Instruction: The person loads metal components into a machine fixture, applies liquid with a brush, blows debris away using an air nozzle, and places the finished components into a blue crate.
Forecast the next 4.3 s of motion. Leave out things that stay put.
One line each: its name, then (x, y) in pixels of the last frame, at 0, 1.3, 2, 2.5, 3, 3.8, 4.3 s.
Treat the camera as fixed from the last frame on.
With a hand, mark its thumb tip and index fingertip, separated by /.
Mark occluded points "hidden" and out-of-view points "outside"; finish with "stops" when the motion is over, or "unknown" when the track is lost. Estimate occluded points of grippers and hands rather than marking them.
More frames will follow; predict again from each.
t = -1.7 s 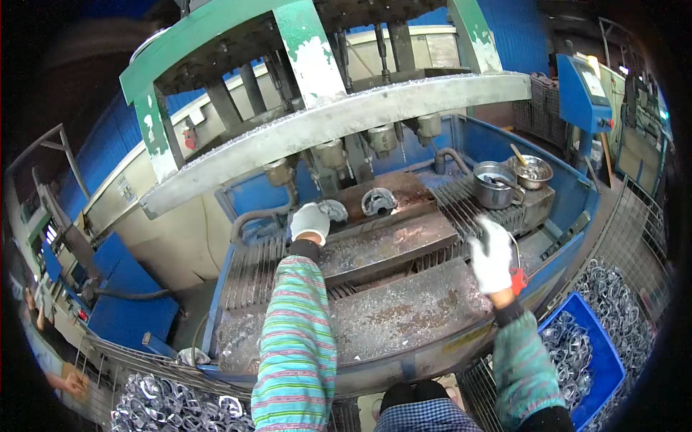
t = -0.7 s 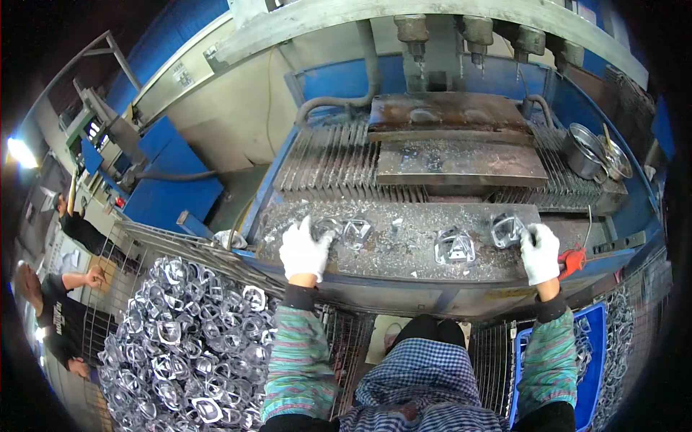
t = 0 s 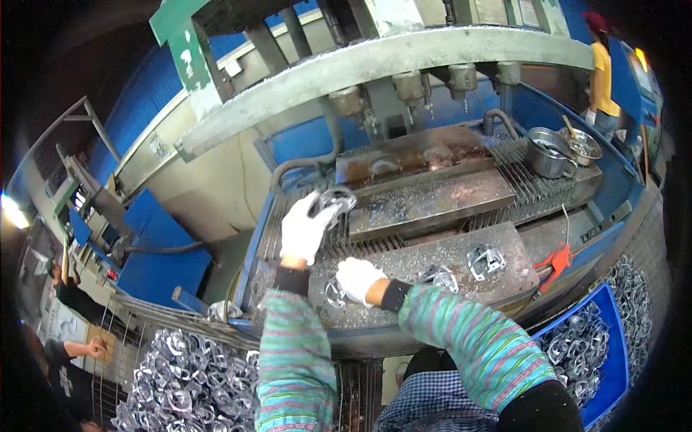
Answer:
cast metal component: (334, 203) (388, 162) (382, 159) stops
cast metal component: (337, 291) (432, 302) (466, 229) (459, 182) (440, 148) stops
left hand: (334, 210)/(316, 194) (385, 160)/(384, 147) (421, 179)/(410, 158) (458, 192)/(441, 169) (431, 148)/(425, 131) (432, 148)/(428, 133) (435, 147)/(430, 133)
right hand: (345, 282)/(349, 280) (451, 317)/(453, 307) (478, 243)/(484, 240) (500, 225)/(504, 203) (589, 252)/(595, 237) (588, 256)/(590, 248) (587, 256)/(590, 248)

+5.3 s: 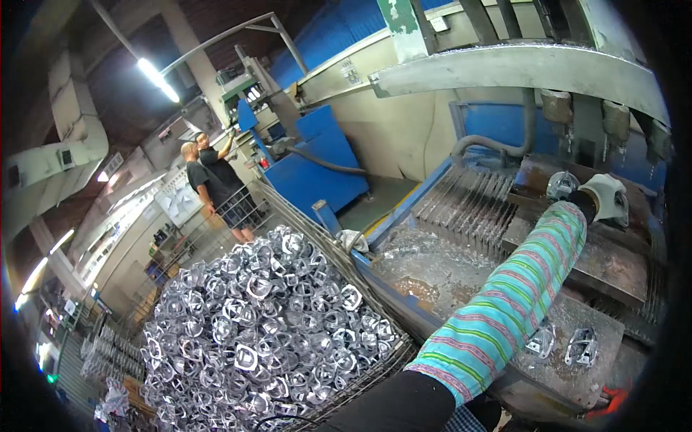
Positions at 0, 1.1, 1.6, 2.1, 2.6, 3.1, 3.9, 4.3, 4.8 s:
left hand: (621, 214)/(621, 190) (620, 211)/(626, 190) (615, 201)/(618, 183) (615, 206)/(618, 187) (615, 207)/(615, 174) (561, 178)/(565, 163) (561, 212)/(554, 186) (540, 307)/(545, 288) (531, 325)/(535, 311)

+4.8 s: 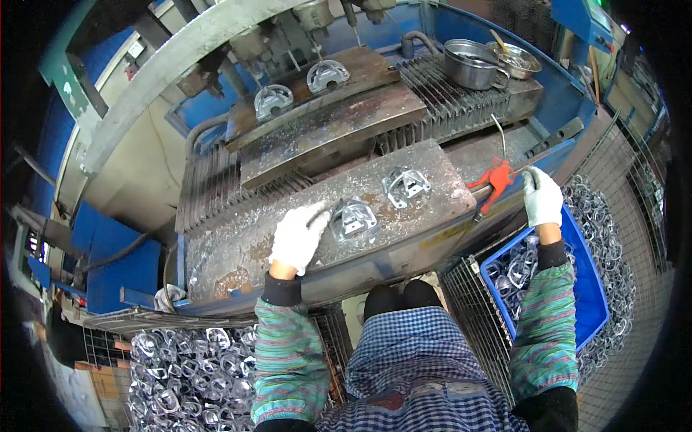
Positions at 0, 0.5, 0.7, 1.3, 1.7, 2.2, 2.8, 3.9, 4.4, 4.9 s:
cast metal component: (354, 219) (354, 212) (389, 177) (409, 181) (566, 276) hidden hidden hidden hidden hidden
cast metal component: (405, 187) (405, 187) (407, 189) (417, 183) (582, 269) hidden hidden hidden hidden hidden
dark-handled brush: (478, 60) (478, 60) (478, 60) (478, 60) (478, 60) (478, 60) (481, 55) hidden (431, 77) (282, 59)
left hand: (327, 217)/(321, 205) (337, 210)/(334, 197) (369, 183)/(364, 171) (403, 188)/(399, 157) (489, 259)/(494, 226) (427, 269)/(427, 244) (337, 253)/(326, 233) (240, 349)/(234, 348) (222, 373)/(209, 375) (223, 385)/(213, 387)
right hand: (527, 174)/(529, 169) (435, 174)/(434, 167) (428, 177)/(429, 173) (448, 169)/(446, 153) (589, 266)/(591, 244) (588, 191)/(597, 177) (496, 56)/(492, 51) (554, 80)/(553, 77) (491, 96)/(483, 82) (308, 55)/(314, 50)

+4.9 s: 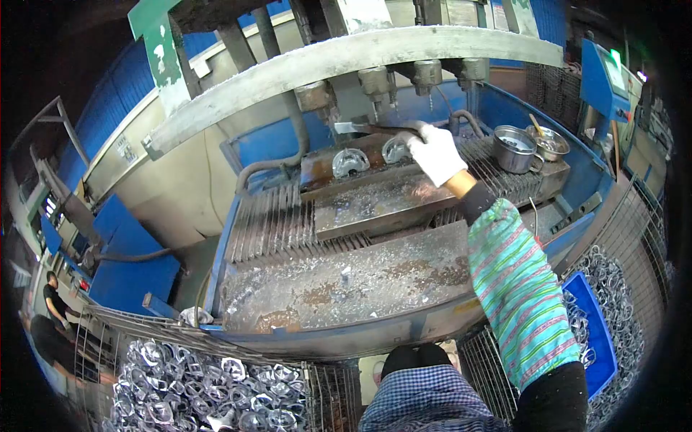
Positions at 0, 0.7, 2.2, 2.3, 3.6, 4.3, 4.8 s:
cast metal component: hidden hidden (256, 296) (256, 296) (245, 309) (254, 305) (254, 305)
dark-handled brush: (376, 130) (527, 140) (520, 146) stops
red air blow gun: (529, 249) (529, 249) (529, 249) (529, 249) (529, 249) (516, 205) (392, 210)
left hand: (226, 414)/(214, 413) (206, 395)/(191, 396) (264, 293)/(240, 283) (265, 298)/(240, 285) (279, 287)/(276, 281) (297, 315)/(292, 302) (288, 335)/(281, 321)
right hand: (405, 135)/(406, 130) (540, 140)/(537, 140) (519, 255)/(514, 244) (525, 255)/(521, 245) (525, 257)/(553, 245) (507, 213)/(516, 202) (389, 225)/(398, 219)

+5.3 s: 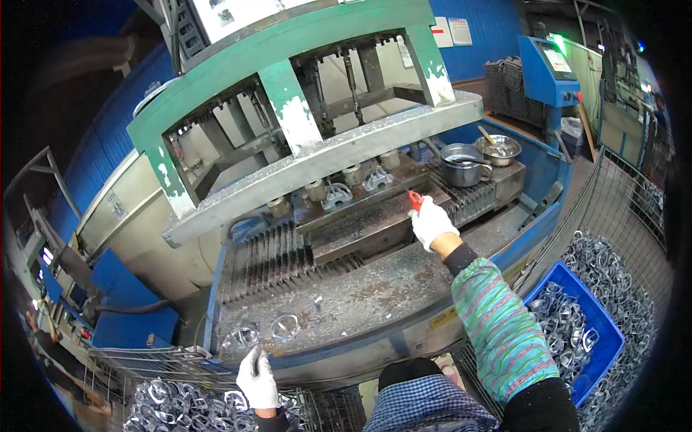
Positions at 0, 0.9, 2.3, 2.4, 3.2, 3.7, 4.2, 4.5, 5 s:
cast metal component: (336, 197) (336, 197) (312, 204) (312, 201) (366, 297) stops
cast metal component: (377, 179) (377, 179) (377, 179) (377, 179) (404, 242) (411, 273) (417, 271) stops
cast metal component: (244, 336) (244, 336) (244, 336) (244, 336) (244, 336) (244, 336) (249, 331) (252, 328) (254, 313)
red air blow gun: (416, 201) (400, 192) (484, 256) stops
left hand: (261, 357)/(255, 349) (255, 363)/(249, 357) (306, 200)/(298, 206) (300, 199)/(295, 201) (279, 314)/(276, 312) (290, 313)/(280, 307) (248, 334)/(240, 322) (238, 324)/(232, 316) (259, 324)/(242, 303)
right hand: (413, 211)/(423, 206) (400, 203)/(410, 198) (448, 219)/(455, 198) (401, 200)/(403, 187) (410, 237)/(410, 235) (398, 274)/(394, 252) (290, 322)/(287, 309) (300, 314)/(289, 305) (300, 312)/(284, 305)

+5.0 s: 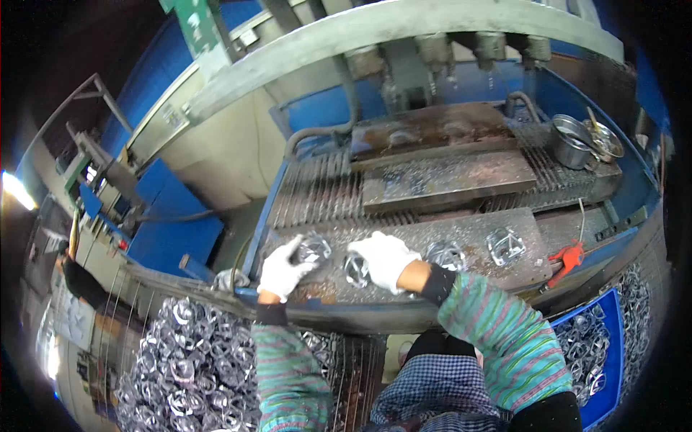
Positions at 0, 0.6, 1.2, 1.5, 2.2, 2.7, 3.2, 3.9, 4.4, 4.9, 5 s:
cast metal component: (313, 252) (406, 131) stops
cast metal component: (358, 269) (470, 278) (469, 279) (474, 279) (493, 212) (460, 123) (457, 125) (463, 124) stops
left hand: (314, 265)/(300, 236) (398, 136)/(401, 114) (398, 136)/(407, 118) (397, 137)/(405, 120) (500, 244)/(497, 194) (457, 124)/(451, 100) (449, 122)/(450, 105) (456, 124)/(458, 109) (453, 124)/(457, 110) (463, 129)/(447, 101) (466, 134)/(448, 105)
right hand: (370, 263)/(352, 250) (496, 284)/(483, 269) (498, 287)/(482, 267) (505, 287)/(488, 267) (507, 236)/(509, 214) (605, 249)/(612, 234) (603, 259)/(606, 249) stops

